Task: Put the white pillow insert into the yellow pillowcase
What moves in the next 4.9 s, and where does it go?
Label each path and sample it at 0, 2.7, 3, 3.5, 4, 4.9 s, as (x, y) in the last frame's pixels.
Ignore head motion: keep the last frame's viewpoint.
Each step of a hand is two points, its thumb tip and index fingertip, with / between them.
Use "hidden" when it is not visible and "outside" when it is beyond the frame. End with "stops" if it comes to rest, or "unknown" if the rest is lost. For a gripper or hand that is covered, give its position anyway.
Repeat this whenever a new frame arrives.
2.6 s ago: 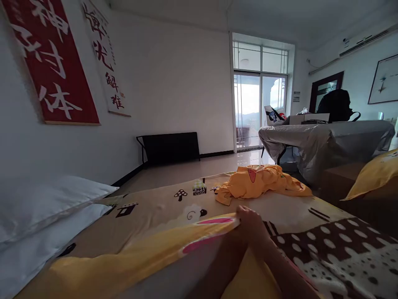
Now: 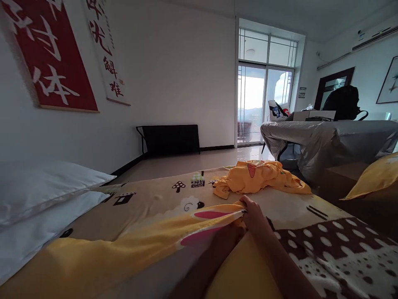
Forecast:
white pillow insert: (165, 274) hidden (166, 277) (158, 283) (154, 287) (152, 286)
right hand: (247, 216)/(239, 209) (243, 217)/(233, 210) (244, 215)/(236, 213) (241, 214)/(234, 215) (246, 218)/(235, 214) (244, 216)/(233, 210)

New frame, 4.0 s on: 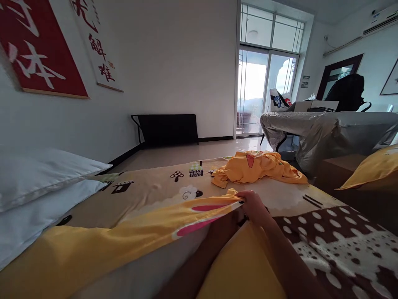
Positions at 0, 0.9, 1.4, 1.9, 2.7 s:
white pillow insert: (152, 269) (150, 269) (156, 263) (162, 257) (160, 259)
left hand: (239, 215)/(240, 202) (231, 208)/(229, 201) unknown

